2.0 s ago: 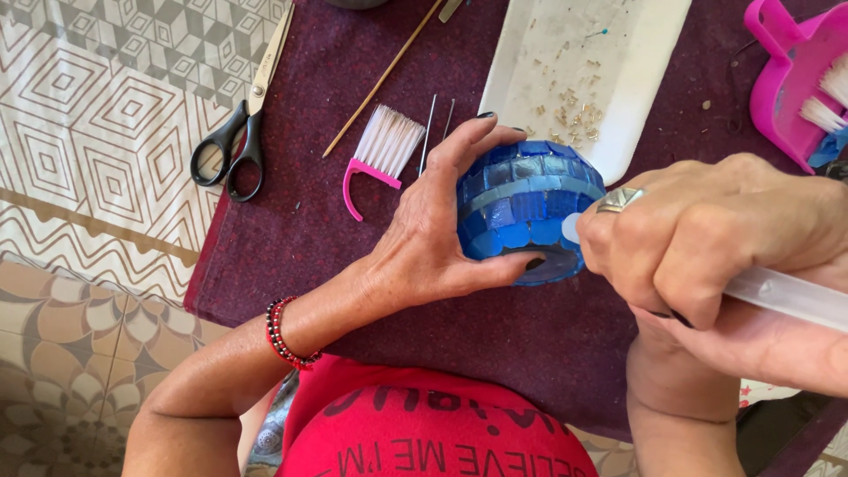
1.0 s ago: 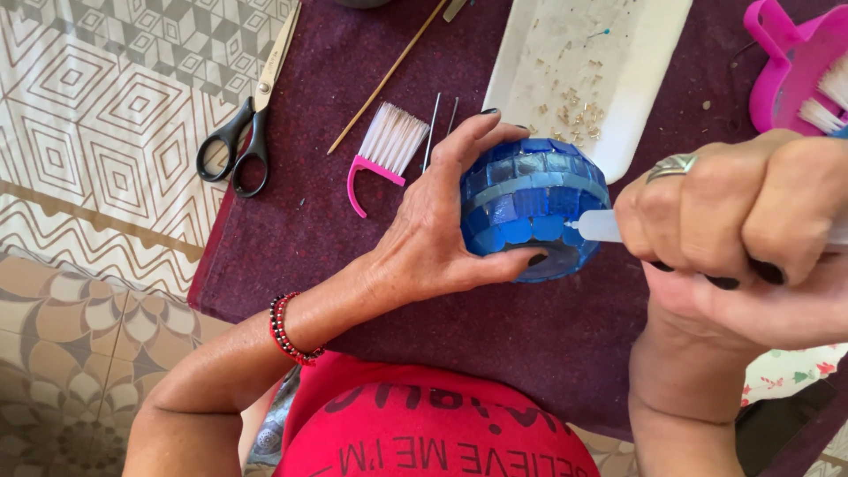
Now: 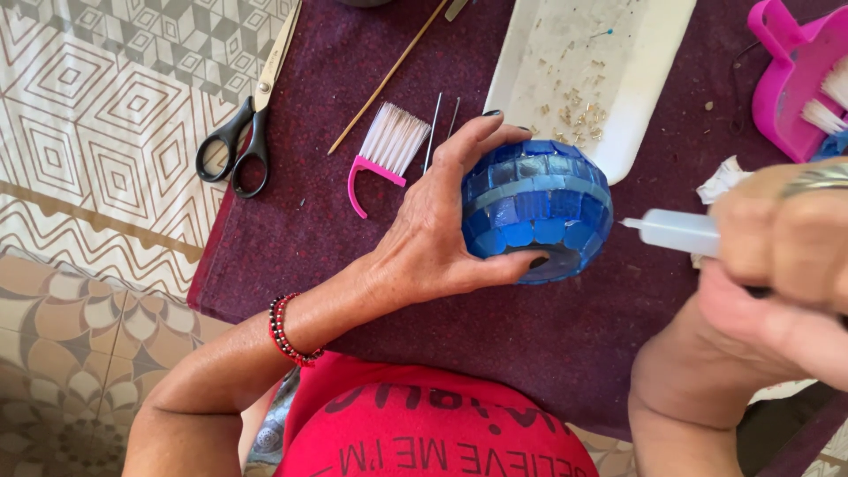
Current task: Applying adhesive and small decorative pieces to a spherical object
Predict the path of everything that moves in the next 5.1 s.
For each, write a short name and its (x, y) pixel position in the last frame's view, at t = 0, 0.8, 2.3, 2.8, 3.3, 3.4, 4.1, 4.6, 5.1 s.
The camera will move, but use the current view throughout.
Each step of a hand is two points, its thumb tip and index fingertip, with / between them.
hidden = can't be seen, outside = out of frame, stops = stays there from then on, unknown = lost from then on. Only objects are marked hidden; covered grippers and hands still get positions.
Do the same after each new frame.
blue mosaic glass bowl: (537, 211) (554, 219) (551, 215) (549, 213) (548, 215) stops
clear plastic syringe: (742, 241) (611, 257) stops
left hand: (536, 260)/(494, 121) (539, 272)/(523, 140) (539, 268)/(529, 144) (538, 269)/(529, 143) (535, 271)/(528, 144) (534, 271)/(528, 146) (537, 271)/(527, 145) (538, 272)/(531, 148) (534, 280)/(529, 154)
right hand: (737, 245)/(785, 265) (617, 226)/(631, 208) (639, 92)/(617, 88) (604, 80)/(595, 70) (625, 70)/(609, 64) (619, 72)/(607, 65) (625, 75)/(619, 65) (631, 85)/(619, 90) (590, 119)/(575, 118)

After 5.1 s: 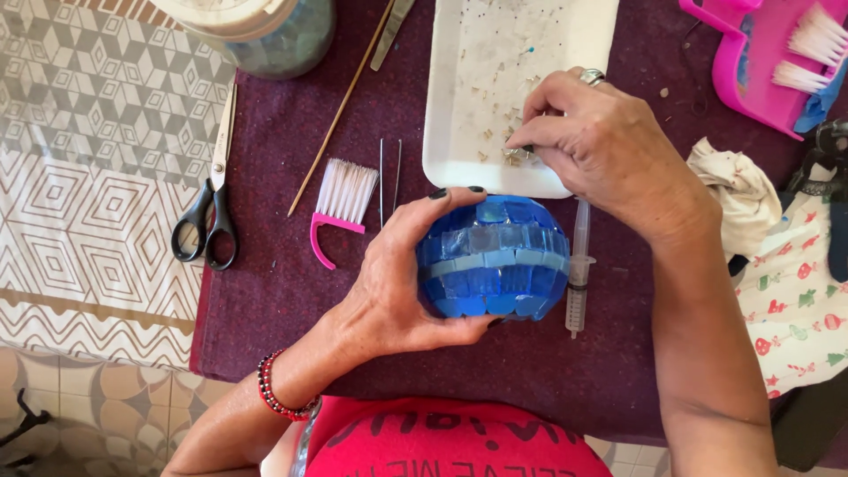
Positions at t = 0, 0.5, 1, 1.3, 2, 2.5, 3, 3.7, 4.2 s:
blue mosaic glass bowl: (493, 258) (492, 258) (488, 257) (486, 260) (502, 281) (511, 306) (475, 345) (490, 299) (487, 298)
left hand: (492, 316)/(454, 201) (493, 314)/(454, 200) (493, 310)/(443, 196) (489, 310)/(441, 195) (498, 336)/(483, 233) (494, 369)/(487, 313) outside/(489, 387) (468, 358)/(474, 316) (473, 366)/(455, 332)
right hand: (530, 142)/(513, 144) (518, 152)/(515, 150) (535, 140)/(524, 133) (552, 142)/(542, 147) (562, 107)/(548, 78) (512, 146)/(516, 137) (540, 194)/(529, 179) (563, 118)/(554, 109) (536, 143)/(537, 141)

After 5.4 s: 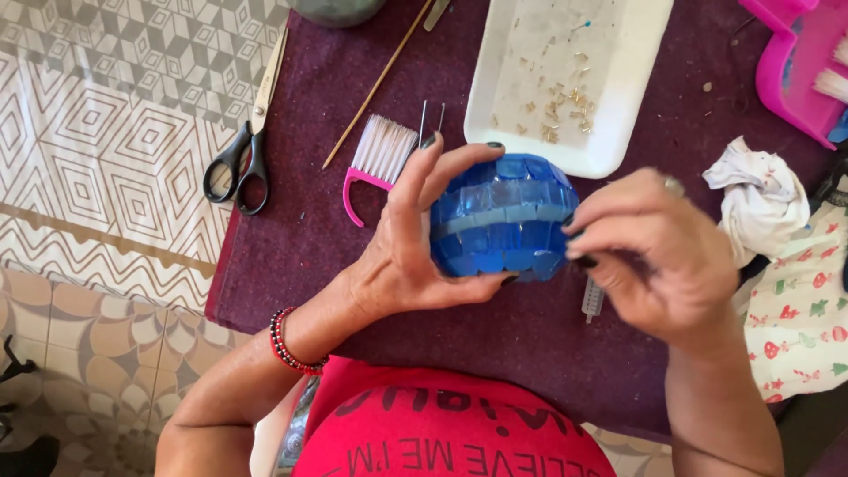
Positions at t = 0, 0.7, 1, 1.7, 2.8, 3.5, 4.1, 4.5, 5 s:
left hand: (506, 277)/(435, 147) (508, 274)/(440, 147) (506, 276)/(447, 144) (506, 275)/(452, 144) (506, 275)/(454, 144) (509, 272)/(447, 143) (509, 273)/(451, 143) stops
right hand: (582, 254)/(577, 242) (557, 260)/(545, 252) (548, 256)/(541, 247) (549, 292)/(551, 266) (544, 293)/(543, 263) (540, 286)/(561, 276) (540, 268)/(601, 291) (546, 247)/(596, 291) (533, 260)/(602, 280)

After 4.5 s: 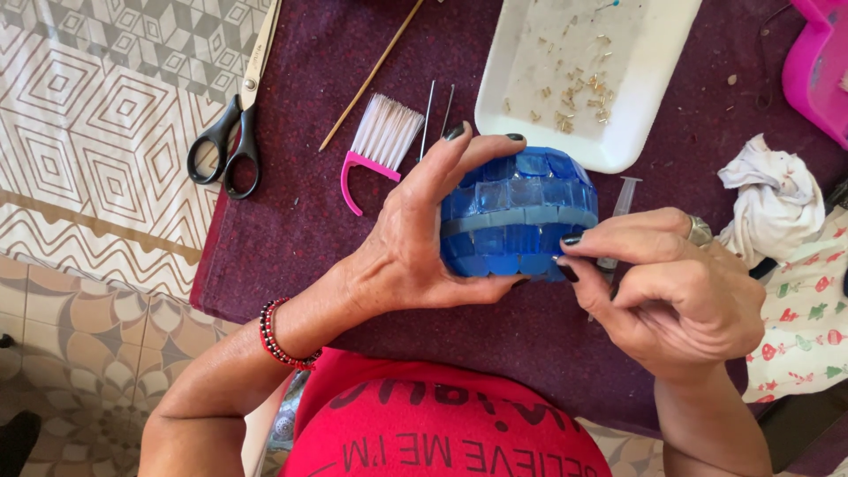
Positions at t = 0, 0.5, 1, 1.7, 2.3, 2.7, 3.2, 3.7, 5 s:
blue mosaic glass bowl: (518, 213) (519, 212) (519, 212) (520, 212) (521, 211) (517, 207) (519, 207) (527, 215) (546, 212)
left hand: (520, 275)/(471, 137) (522, 272)/(472, 138) (520, 273)/(472, 139) (520, 275)/(473, 134) (519, 276)/(470, 133) (515, 271)/(451, 127) (516, 271)/(452, 127) (523, 299)/(447, 111) (521, 287)/(485, 136)
right hand: (565, 250)/(618, 300) (550, 263)/(625, 289) (576, 253)/(628, 300) (562, 301)/(590, 322) (538, 298)/(574, 314) (596, 374)/(667, 349) (536, 342)/(581, 327) (529, 290)/(622, 150) (551, 284)/(615, 160)

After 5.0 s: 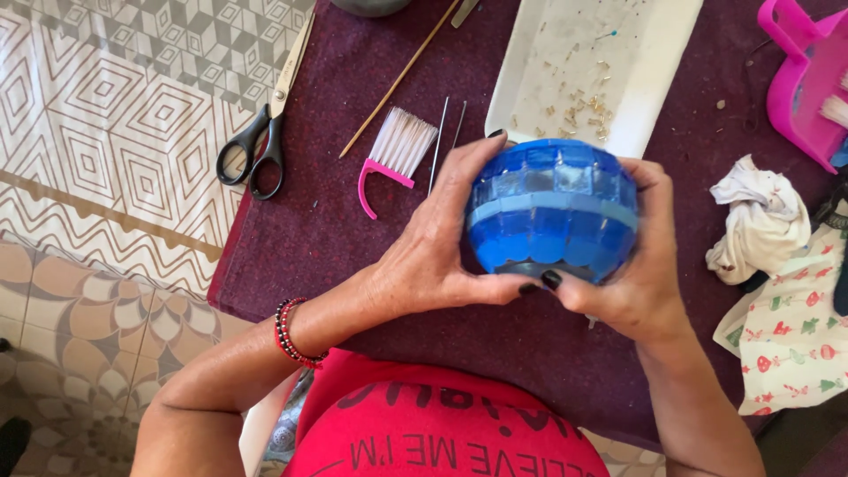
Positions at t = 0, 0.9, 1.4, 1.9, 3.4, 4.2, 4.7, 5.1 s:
blue mosaic glass bowl: (551, 213) (535, 220) stops
clear plastic syringe: (615, 229) (615, 229) (682, 256) (651, 216) (629, 183) (645, 200) (653, 202) (675, 203)
left hand: (528, 283)/(497, 142) (520, 265)/(510, 153) (522, 267)/(514, 156) (525, 268)/(515, 156) stops
right hand: (555, 280)/(615, 168) (612, 277)/(646, 249) (679, 269)/(703, 232) (727, 286)/(787, 219) (676, 247)/(766, 209) (647, 285)/(765, 232) (675, 258)/(769, 234) (755, 220)/(791, 228)

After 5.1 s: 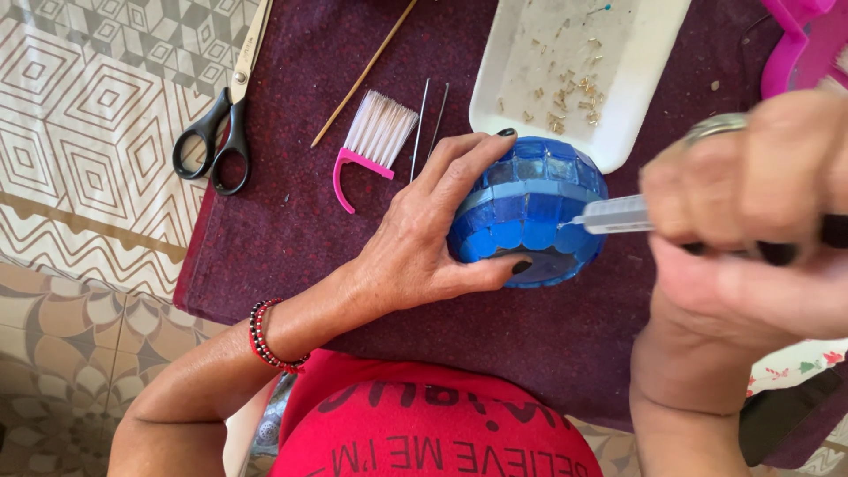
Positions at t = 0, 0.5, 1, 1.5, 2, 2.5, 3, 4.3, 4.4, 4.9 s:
clear plastic syringe: (696, 209) (789, 216) (625, 223) (622, 207) stops
left hand: (520, 261)/(507, 142) (520, 261)/(512, 139) (514, 261)/(520, 141) (518, 262)/(521, 142) (516, 267)/(522, 150) (516, 267)/(521, 149) (514, 266)/(519, 148) (517, 269)/(523, 151) stops
right hand: (774, 221)/(806, 226) outside/(824, 122) (644, 187)/(666, 147) (668, 63)/outside (615, 76)/(616, 19) (620, 83)/(596, 26) (623, 58)/(626, 10) (606, 64)/(619, 12) (612, 76)/(611, 9) (613, 76)/(595, 34)

